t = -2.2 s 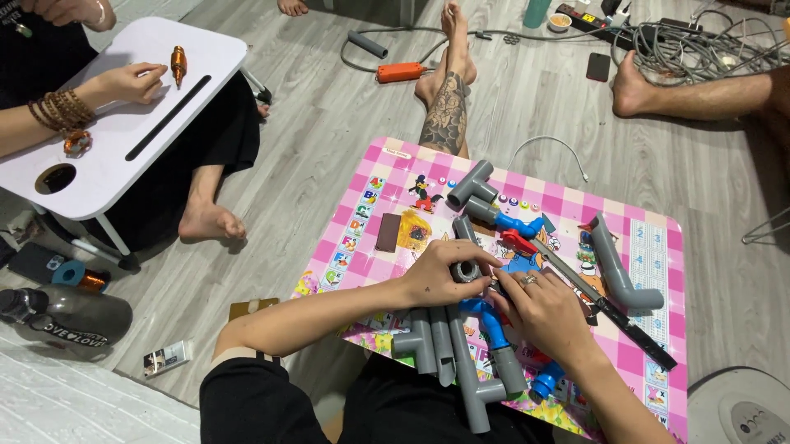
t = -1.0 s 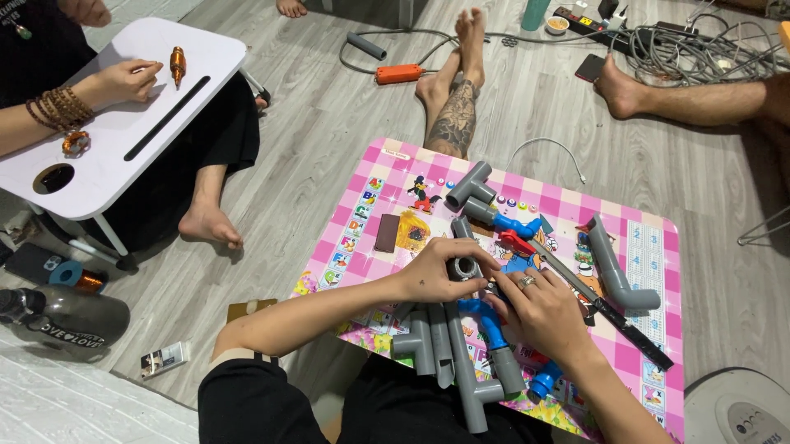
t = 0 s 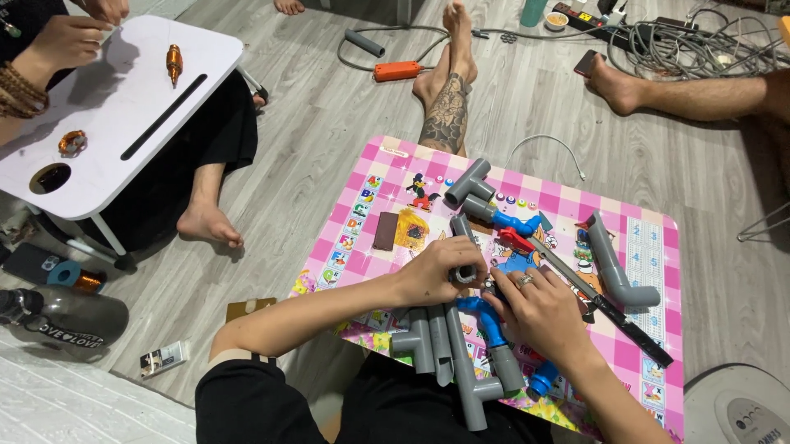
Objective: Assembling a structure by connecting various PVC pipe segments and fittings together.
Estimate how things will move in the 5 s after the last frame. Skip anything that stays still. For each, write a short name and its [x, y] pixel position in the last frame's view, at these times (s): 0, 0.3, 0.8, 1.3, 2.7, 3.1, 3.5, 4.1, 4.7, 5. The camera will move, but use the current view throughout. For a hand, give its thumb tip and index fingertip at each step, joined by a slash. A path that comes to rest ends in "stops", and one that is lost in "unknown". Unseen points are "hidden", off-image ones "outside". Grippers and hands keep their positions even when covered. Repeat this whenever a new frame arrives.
gray PVC pipe fitting with a jagged inner rim: [463, 271] [463, 276] [464, 273] [455, 261] [462, 279] [463, 285] [464, 286] stops
blue-handled cutting pliers: [497, 292] [498, 291] [509, 294] [524, 299] [515, 297] [512, 296] [515, 299] [512, 298] [506, 297] [506, 296]
left hand: [484, 284]/[481, 280] [477, 276]/[483, 279] [490, 280]/[491, 278] [491, 274]/[486, 260] [489, 277]/[494, 273] [494, 281]/[493, 279] [495, 283]/[493, 280] stops
right hand: [491, 293]/[494, 271] [490, 289]/[498, 267] [497, 289]/[507, 268] [513, 293]/[513, 266] [509, 292]/[505, 270] [508, 292]/[503, 277] [507, 290]/[503, 273] [505, 292]/[500, 278] [508, 294]/[502, 289] [504, 293]/[503, 292]

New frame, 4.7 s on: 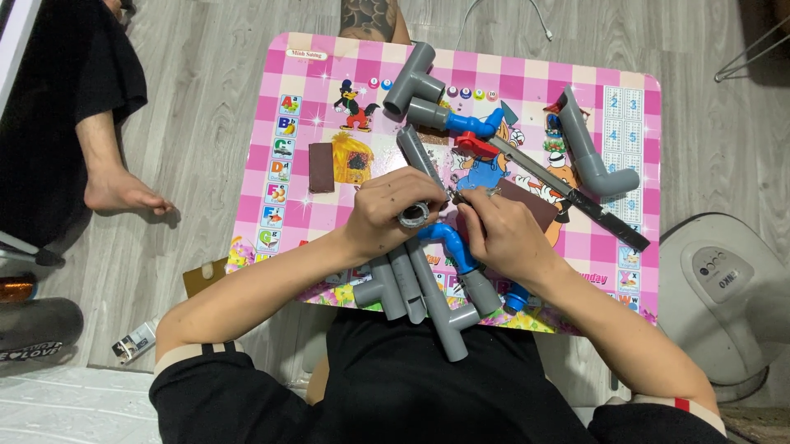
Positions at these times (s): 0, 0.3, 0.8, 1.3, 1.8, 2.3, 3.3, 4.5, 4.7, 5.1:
gray PVC pipe fitting with a jagged inner rim: [413, 215] [415, 213] [415, 213] [415, 210] [408, 193] [406, 192] [401, 180] stops
left hand: [446, 204]/[449, 203] [446, 204]/[447, 201] [448, 202]/[446, 200] [451, 199]/[452, 195] [448, 191]/[442, 183] [442, 189]/[447, 184] [442, 190]/[435, 176] [445, 187]/[440, 176] [442, 185]/[437, 174] [440, 181]/[433, 170]
right hand: [465, 204]/[458, 198] [461, 204]/[460, 201] [461, 207]/[462, 205] [463, 203]/[463, 196] [461, 194]/[468, 182] [462, 199]/[467, 184] [463, 204]/[450, 182] [463, 196]/[464, 188] stops

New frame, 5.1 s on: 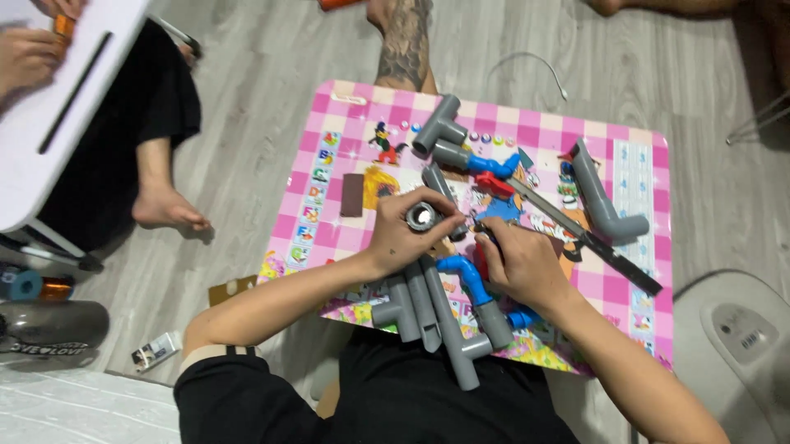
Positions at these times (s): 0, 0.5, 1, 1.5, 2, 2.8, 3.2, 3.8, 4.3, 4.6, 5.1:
gray PVC pipe fitting with a jagged inner rim: [421, 218] [419, 218] [416, 219] [421, 222] [423, 226] [427, 231] [424, 227] [427, 231] [439, 242] [435, 236] [445, 219]
blue-handled cutting pliers: [488, 237] [488, 236] [491, 235] [498, 230] [494, 239] [492, 237] [489, 234] [504, 238] [522, 235] [616, 180] [538, 225]
left hand: [460, 219]/[453, 208] [458, 220]/[457, 210] [456, 220]/[454, 210] [458, 217]/[457, 213] [458, 217]/[458, 212] [462, 224]/[459, 223] [460, 221]/[456, 221] [462, 222]/[459, 219] [470, 239]/[472, 239] [463, 228]/[469, 205] [449, 227]/[443, 200]
right hand: [479, 237]/[481, 229] [474, 240]/[475, 225] [479, 238]/[480, 217] [497, 236]/[487, 206] [488, 241]/[480, 212] [484, 238]/[481, 225] [483, 234]/[484, 229] [491, 235]/[486, 214] [487, 238]/[492, 222] [586, 179]/[601, 165] [525, 224]/[526, 188]

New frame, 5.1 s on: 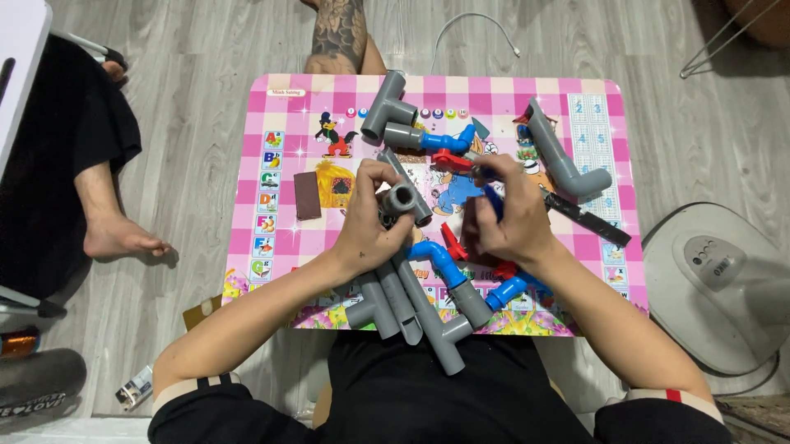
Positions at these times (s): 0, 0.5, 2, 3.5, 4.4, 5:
gray PVC pipe fitting with a jagged inner rim: [397, 201] [408, 193] [409, 215] [409, 217] [404, 232] [408, 212]
blue-handled cutting pliers: [491, 195] [467, 202] [444, 211] [451, 217] [445, 229] [452, 214]
left hand: [404, 209]/[392, 182] [414, 202]/[416, 169] [421, 221]/[404, 214] [426, 219]/[412, 208] [414, 247]/[403, 238] [427, 216]/[410, 197]
right hand: [478, 196]/[475, 159] [448, 205]/[448, 168] [434, 220]/[442, 197] [436, 221]/[437, 194] [435, 233]/[442, 211] [445, 220]/[454, 205]

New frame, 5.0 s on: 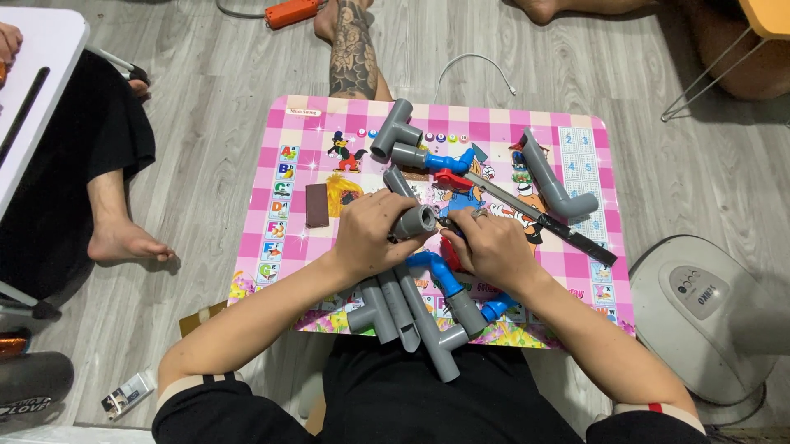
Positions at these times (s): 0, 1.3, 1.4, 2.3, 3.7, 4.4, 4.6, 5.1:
left hand: [430, 227]/[415, 209] [424, 219]/[422, 192] [424, 218]/[422, 192] [430, 227]/[424, 199] [434, 235]/[421, 211] [429, 246]/[418, 239] [434, 251]/[425, 241] [428, 223]/[419, 210]
right hand: [446, 233]/[454, 220] [448, 222]/[439, 197] [449, 223]/[440, 198] [447, 225]/[440, 201] [446, 227]/[450, 204] [456, 235]/[461, 226] [457, 227]/[468, 227] [447, 227]/[450, 201]

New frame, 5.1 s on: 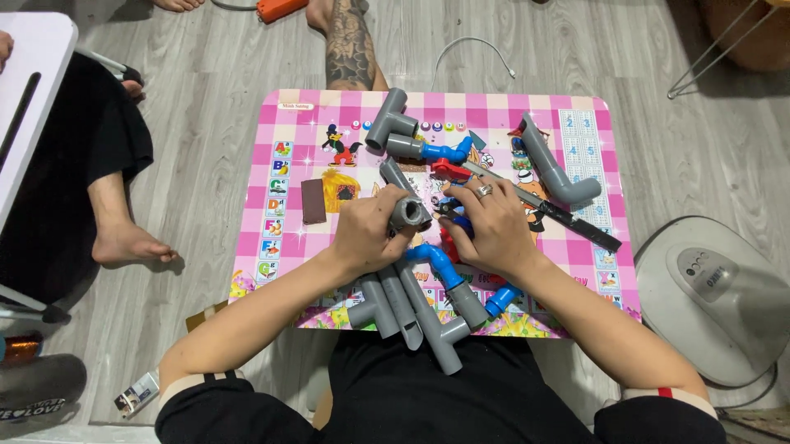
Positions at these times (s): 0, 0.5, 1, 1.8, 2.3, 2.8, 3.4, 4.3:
gray PVC pipe fitting with a jagged inner rim: [405, 215] [413, 216] [412, 217] [416, 220] [406, 226] [405, 222] [408, 222] [405, 232]
blue-handled cutting pliers: [458, 220] [453, 217] [453, 217] [452, 222] [448, 226] [449, 225] [449, 222] [446, 231]
left hand: [421, 216]/[411, 203] [422, 221]/[416, 197] [422, 222]/[414, 198] [427, 230]/[416, 207] [415, 240]/[407, 230] [411, 228]/[405, 220] [418, 229]/[411, 214] [416, 238]/[407, 232]
right hand: [441, 219]/[443, 193] [438, 221]/[438, 189] [437, 221]/[438, 193] [435, 222]/[436, 197] [440, 231]/[447, 216] [435, 226]/[443, 210] [437, 226]/[439, 204] [438, 235]/[441, 219]

